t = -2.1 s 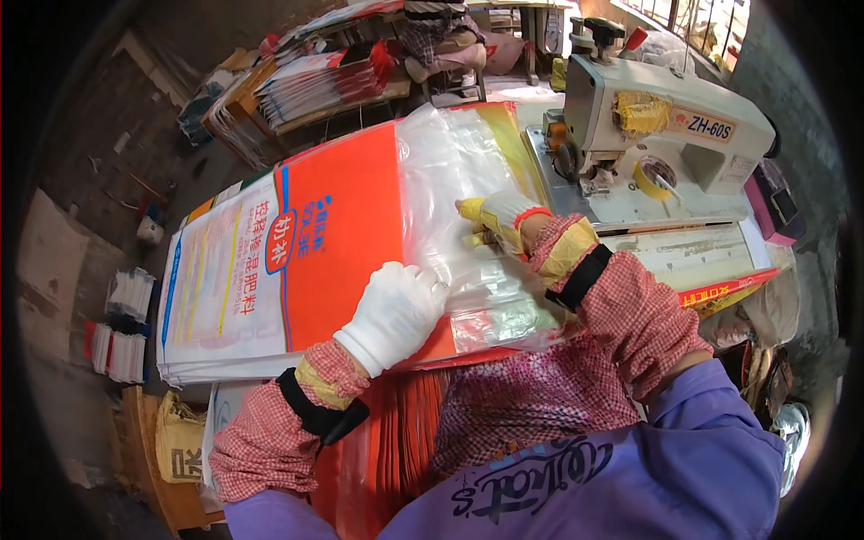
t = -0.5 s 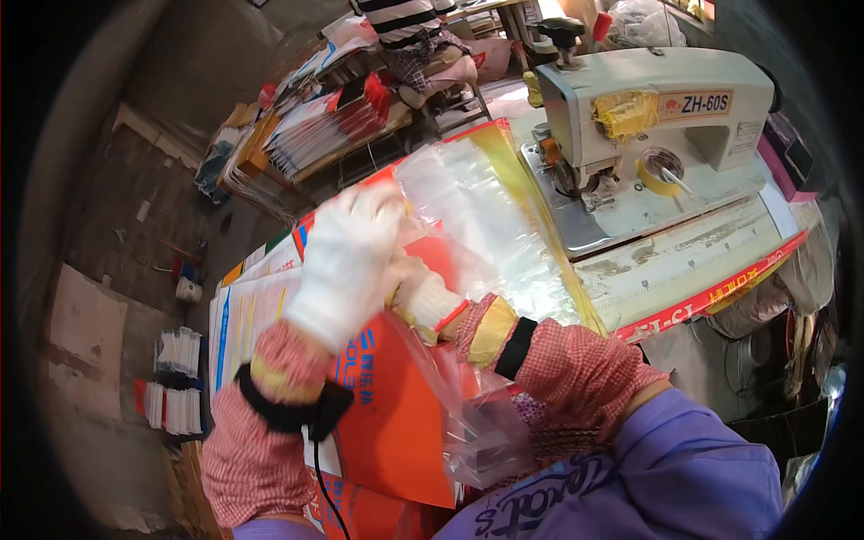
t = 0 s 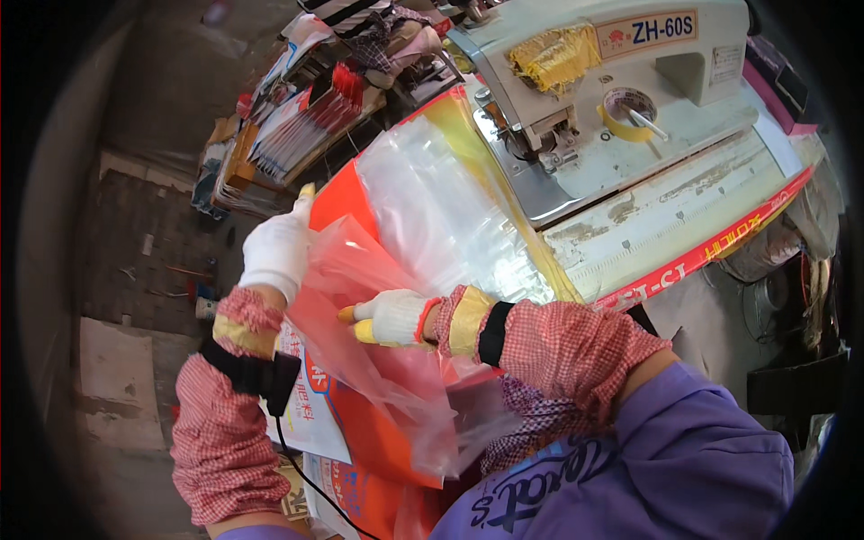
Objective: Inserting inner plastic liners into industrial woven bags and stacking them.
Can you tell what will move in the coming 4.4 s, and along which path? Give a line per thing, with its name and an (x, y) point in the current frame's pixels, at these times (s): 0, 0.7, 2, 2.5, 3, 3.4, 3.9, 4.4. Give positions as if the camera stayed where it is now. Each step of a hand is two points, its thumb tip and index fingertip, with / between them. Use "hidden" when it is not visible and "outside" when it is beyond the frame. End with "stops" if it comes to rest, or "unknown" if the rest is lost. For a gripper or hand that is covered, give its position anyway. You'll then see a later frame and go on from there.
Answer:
orange and white woven bag with clear liner: (354, 378) (390, 341) (488, 330) (494, 327) (435, 250) (475, 279) (443, 163) (455, 227)
left hand: (299, 232)/(307, 204) (261, 93)/(258, 98) (455, 147)/(459, 145) (481, 164)/(482, 161) (410, 75)/(416, 72) (565, 214)/(570, 177) (602, 287)/(632, 260) (506, 234)/(521, 232)
right hand: (358, 339)/(345, 320) (503, 367)/(495, 346) (627, 328)/(611, 319) (652, 337)/(644, 318) (555, 222)/(556, 203) (532, 186)/(526, 182) (509, 190)/(503, 181) (522, 204)/(511, 191)

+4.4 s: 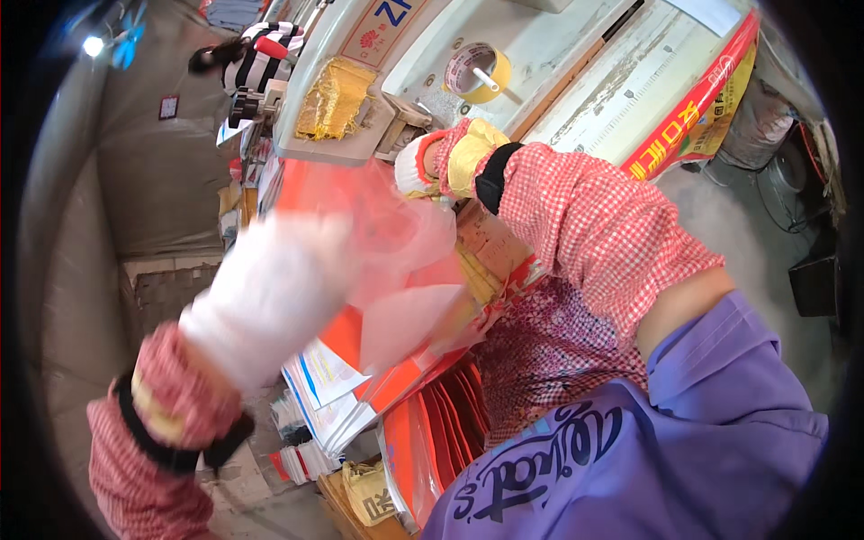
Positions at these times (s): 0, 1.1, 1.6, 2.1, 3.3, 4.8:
orange and white woven bag with clear liner: (354, 263) (345, 308) (347, 293) (321, 260) (343, 284) (292, 245)
left hand: (326, 289)/(343, 278) (490, 446)/(482, 427) (483, 417)/(482, 408) (407, 372)/(389, 366) (507, 429)/(492, 424) (406, 212)/(401, 209)
right hand: (443, 197)/(432, 188) (422, 226)/(422, 205) (432, 230)/(436, 220) (432, 209)/(435, 201) (473, 178)/(484, 177) (410, 212)/(398, 202)

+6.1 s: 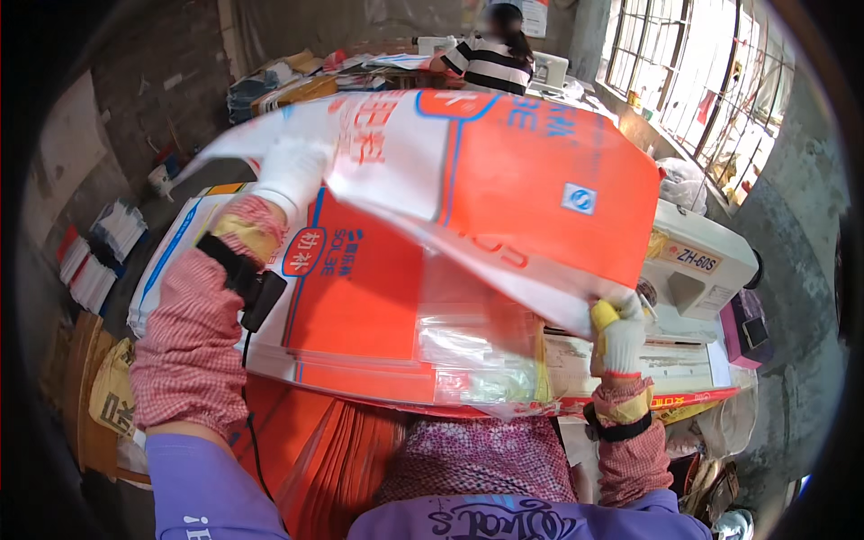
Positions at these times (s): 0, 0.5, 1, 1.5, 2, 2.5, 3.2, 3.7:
orange and white woven bag with clear liner: (452, 169) (334, 330) (323, 340) (343, 334) (366, 357) (361, 362) (342, 377) (283, 371)
left hand: (316, 160)/(321, 156) (223, 294)/(233, 290) (228, 306)/(233, 302) (195, 318)/(194, 318) (284, 482)/(289, 468) (329, 478)/(323, 470) (310, 497)/(304, 514) (315, 514)/(312, 533)
right hand: (593, 304)/(601, 293) (556, 294)/(565, 252) (502, 254)/(477, 212) (547, 327)/(546, 316) (531, 343)/(511, 325) (543, 340)/(528, 324) (492, 415)/(484, 381) (454, 404)/(442, 373)

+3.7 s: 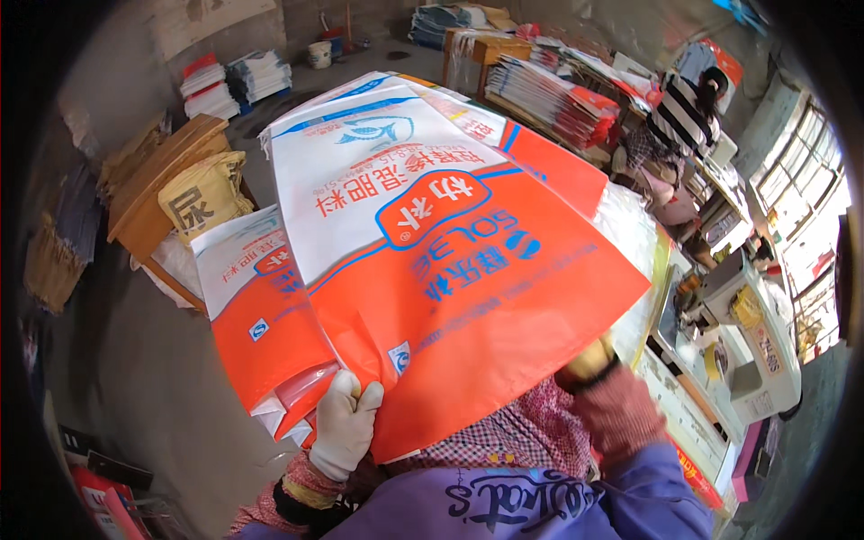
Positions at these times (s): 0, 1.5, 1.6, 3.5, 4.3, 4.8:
orange and white woven bag with clear liner: (439, 236) (340, 299) (342, 301) (355, 307) (343, 310) (340, 311)
left hand: (379, 384)/(358, 402) (313, 414)/(297, 417) (313, 414)/(297, 417) (322, 430)/(306, 422) (312, 428)/(306, 420) (314, 437)/(306, 422)
right hand: (553, 352)/(558, 321) (470, 298)/(472, 284) (470, 300)/(474, 287) (488, 340)/(481, 333) (450, 336)/(438, 335) (447, 342)/(435, 343)

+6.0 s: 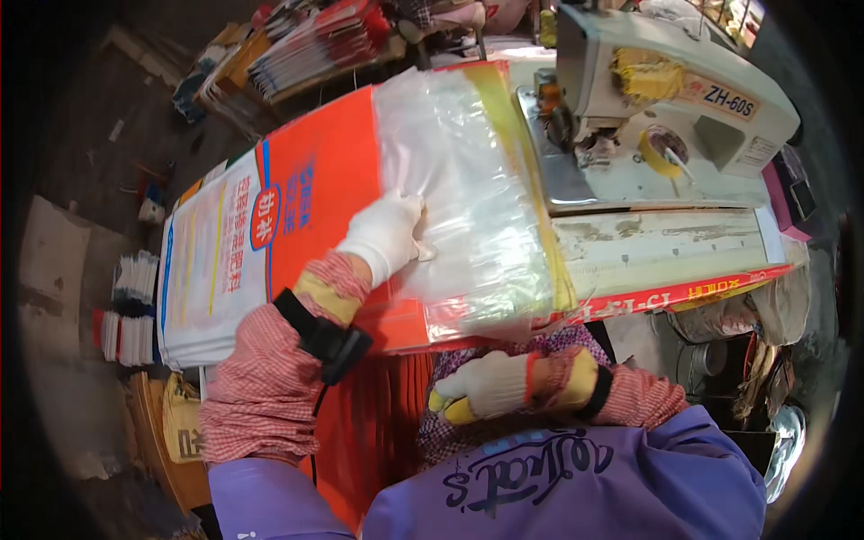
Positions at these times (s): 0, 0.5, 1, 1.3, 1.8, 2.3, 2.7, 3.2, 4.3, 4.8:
orange and white woven bag with clear liner: (317, 223) (316, 210) (306, 216) (296, 220) (303, 231) (320, 295) (309, 313) (323, 257) (382, 258) (454, 304)
left hand: (425, 231)/(413, 219) (405, 251)/(404, 249) (400, 227)/(394, 216) (328, 177)/(327, 182) (354, 341)/(350, 343) (373, 141)/(372, 112) (332, 112)/(331, 100) outside outside (512, 118)/(517, 118)
right hand: (451, 410)/(443, 400) (450, 169)/(453, 208) (399, 184)/(414, 196) (404, 188)/(424, 193) (384, 187)/(382, 174) (360, 259)/(340, 217) (322, 257)/(318, 238) (456, 415)/(436, 411) (493, 243)/(496, 237) (606, 339)/(593, 325)

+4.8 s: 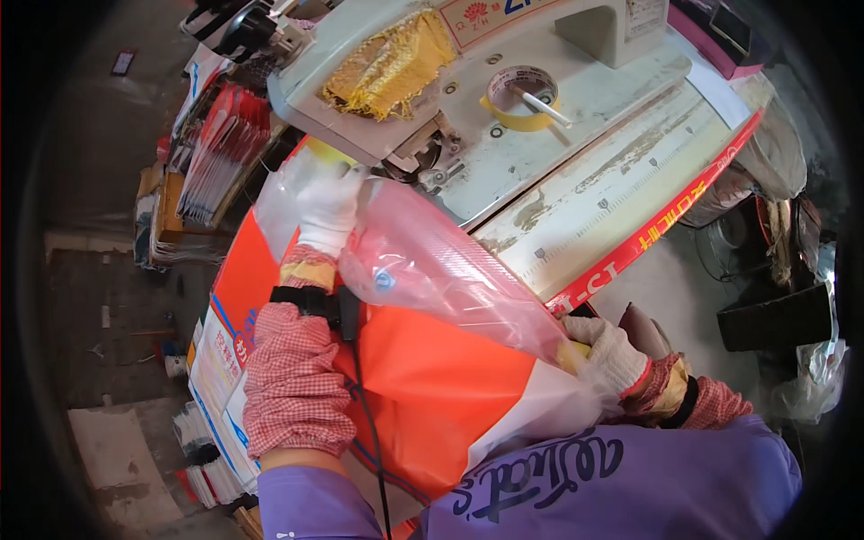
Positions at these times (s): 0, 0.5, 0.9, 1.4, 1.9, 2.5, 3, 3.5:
orange and white woven bag with clear liner: (405, 378) (415, 378) (393, 350) (356, 300) (339, 323) (333, 324) (338, 327) (317, 281)
left hand: (355, 178)/(360, 173) (375, 175)/(380, 165) (345, 152)/(349, 152) (339, 179)/(331, 170) (472, 313)/(444, 323) (502, 478)/(501, 471) (517, 474)/(512, 472) (493, 426)/(474, 421)
right hand: (551, 355)/(537, 341) (575, 368)/(575, 350) (534, 330)/(542, 313) (431, 223)/(419, 209) (433, 225)/(421, 210) (463, 373)/(453, 354) (430, 240)/(447, 239) (435, 199)/(430, 209)

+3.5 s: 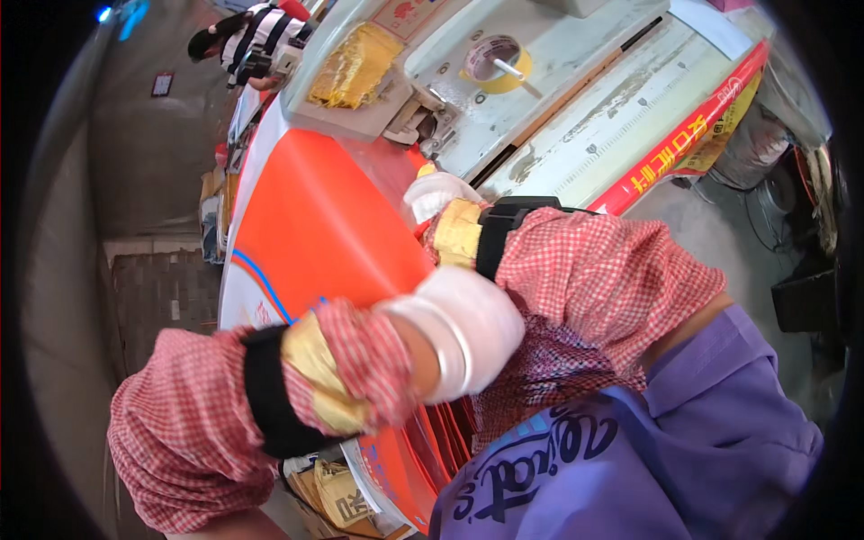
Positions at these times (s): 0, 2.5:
orange and white woven bag with clear liner: (324, 243) (241, 236)
left hand: (462, 361)/(444, 354) (276, 329)/(268, 336)
right hand: (434, 172)/(427, 181) (401, 212)/(386, 192)

